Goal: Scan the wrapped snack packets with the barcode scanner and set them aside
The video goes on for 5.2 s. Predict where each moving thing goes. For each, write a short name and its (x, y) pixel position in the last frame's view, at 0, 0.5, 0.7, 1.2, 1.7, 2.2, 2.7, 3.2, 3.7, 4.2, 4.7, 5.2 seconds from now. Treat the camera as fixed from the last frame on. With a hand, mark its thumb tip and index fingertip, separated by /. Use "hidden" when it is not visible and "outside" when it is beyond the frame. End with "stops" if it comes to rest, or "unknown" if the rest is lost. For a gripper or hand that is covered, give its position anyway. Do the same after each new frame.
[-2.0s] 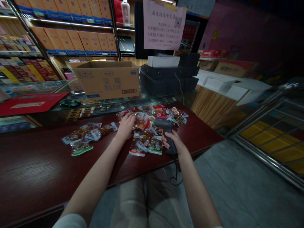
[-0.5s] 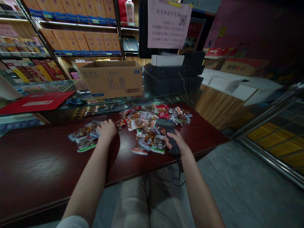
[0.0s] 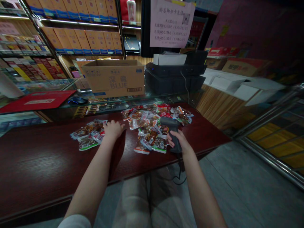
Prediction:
clear packet of brown snack: (134, 124) (133, 123) (133, 123) (136, 119) (136, 120) (140, 120) (137, 119) (141, 119) (141, 119) (143, 120) (138, 121) (121, 130)
left hand: (124, 125)/(118, 125) (137, 127)/(133, 120) (137, 127)/(132, 122) (138, 122)/(133, 118) (140, 123)/(138, 121) (141, 123)/(141, 124) (137, 116)/(134, 118) (142, 120)/(141, 115) (143, 121)/(141, 115) (144, 120)/(143, 116) (136, 120)/(135, 118) (120, 127)/(123, 121)

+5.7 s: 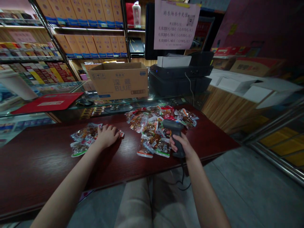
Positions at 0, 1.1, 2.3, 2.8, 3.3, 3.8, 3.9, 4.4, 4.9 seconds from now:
clear snack packet with white label: (137, 123) (145, 113) (142, 118) (119, 124) (115, 122) stops
red-edged snack packet: (136, 113) (136, 113) (136, 113) (136, 113) (137, 112) (138, 110) (138, 110) (148, 119) (149, 124)
left hand: (120, 132)/(118, 130) (147, 123)/(144, 112) (143, 123)/(142, 115) (123, 129)/(123, 122) (135, 115)/(130, 115) (141, 115)/(134, 110) (140, 114)/(135, 110) (149, 122)/(147, 116) (150, 129)/(149, 119)

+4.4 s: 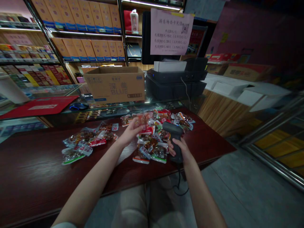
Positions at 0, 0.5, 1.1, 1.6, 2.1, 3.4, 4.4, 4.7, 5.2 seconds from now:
black handheld barcode scanner: (175, 135) (175, 134) (174, 135) (174, 135) (170, 138) (174, 136) stops
red-edged snack packet: (143, 124) (144, 129) (140, 132) (140, 136) (139, 133) (135, 128) (93, 131) stops
left hand: (145, 127)/(143, 121) (146, 133)/(145, 123) (142, 128)/(137, 124) (143, 132)/(142, 127) (142, 128)/(146, 129) (135, 116)/(136, 112) (93, 133)/(98, 128) (111, 126)/(113, 124) (125, 121)/(119, 121)

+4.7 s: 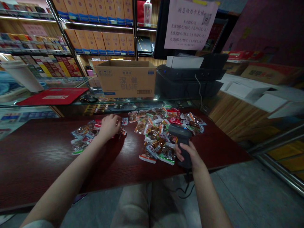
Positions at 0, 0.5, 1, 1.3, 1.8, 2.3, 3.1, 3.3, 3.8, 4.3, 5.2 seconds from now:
orange-edged clear snack packet: (135, 116) (135, 116) (136, 116) (140, 113) (147, 121) (148, 120) (147, 122) (149, 121) (150, 121) (151, 125) (113, 123)
left hand: (119, 121)/(120, 119) (132, 117)/(126, 117) (138, 122)/(131, 114) (143, 118)/(142, 113) (145, 116)/(151, 118) (144, 118)/(150, 118) (150, 128)/(151, 116) (150, 129)/(147, 112) (150, 129)/(148, 119) (150, 131)/(151, 120) (123, 128)/(122, 126)

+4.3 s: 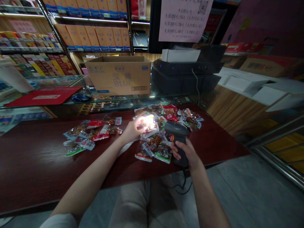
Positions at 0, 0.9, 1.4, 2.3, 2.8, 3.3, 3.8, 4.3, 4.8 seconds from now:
black handheld barcode scanner: (179, 136) (179, 135) (180, 135) (180, 136) (180, 136) (179, 135) (165, 124) (166, 126) (168, 125)
orange-edged clear snack packet: (145, 123) (106, 122) (101, 122) stops
clear snack packet with orange stripe: (135, 126) (135, 126) (134, 129) (140, 119) (141, 120) (140, 118) (133, 112) (136, 115) (127, 120)
left hand: (146, 129)/(146, 118) (118, 127)/(118, 125) (135, 133)/(136, 124) (138, 122)/(137, 117) (138, 127)/(143, 131) (140, 126)/(142, 124) (134, 118)/(130, 110) (137, 119)/(134, 112) (130, 122)/(129, 118)
right hand: (175, 141)/(172, 141) (176, 140)/(172, 139) (176, 141)/(171, 138) (176, 141)/(172, 138) (176, 142)/(172, 138) (176, 142)/(171, 139) (162, 128)/(163, 130) (161, 131)/(162, 132) (165, 130)/(164, 129)

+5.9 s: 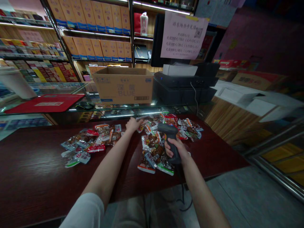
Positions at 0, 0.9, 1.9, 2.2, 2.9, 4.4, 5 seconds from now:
black handheld barcode scanner: (171, 135) (172, 135) (170, 137) (170, 138) (167, 140) (195, 162) (187, 147)
orange-edged snack packet: (141, 125) (144, 127) (138, 133) (140, 134) (142, 126) (121, 138) (122, 140)
small clear snack packet: hidden hidden hidden hidden hidden (149, 140) (158, 136)
left hand: (143, 120)/(135, 121) (141, 124)/(142, 119) (124, 120)/(142, 125) (130, 121)/(145, 126) (136, 121)/(140, 118) (136, 142)/(134, 140) (160, 145)/(155, 142)
right hand: (168, 139)/(167, 139) (170, 140)/(166, 139) (168, 143)/(167, 143) (167, 144)/(167, 144) (164, 146)/(163, 145) (191, 166)/(192, 170) (185, 151)/(180, 149)

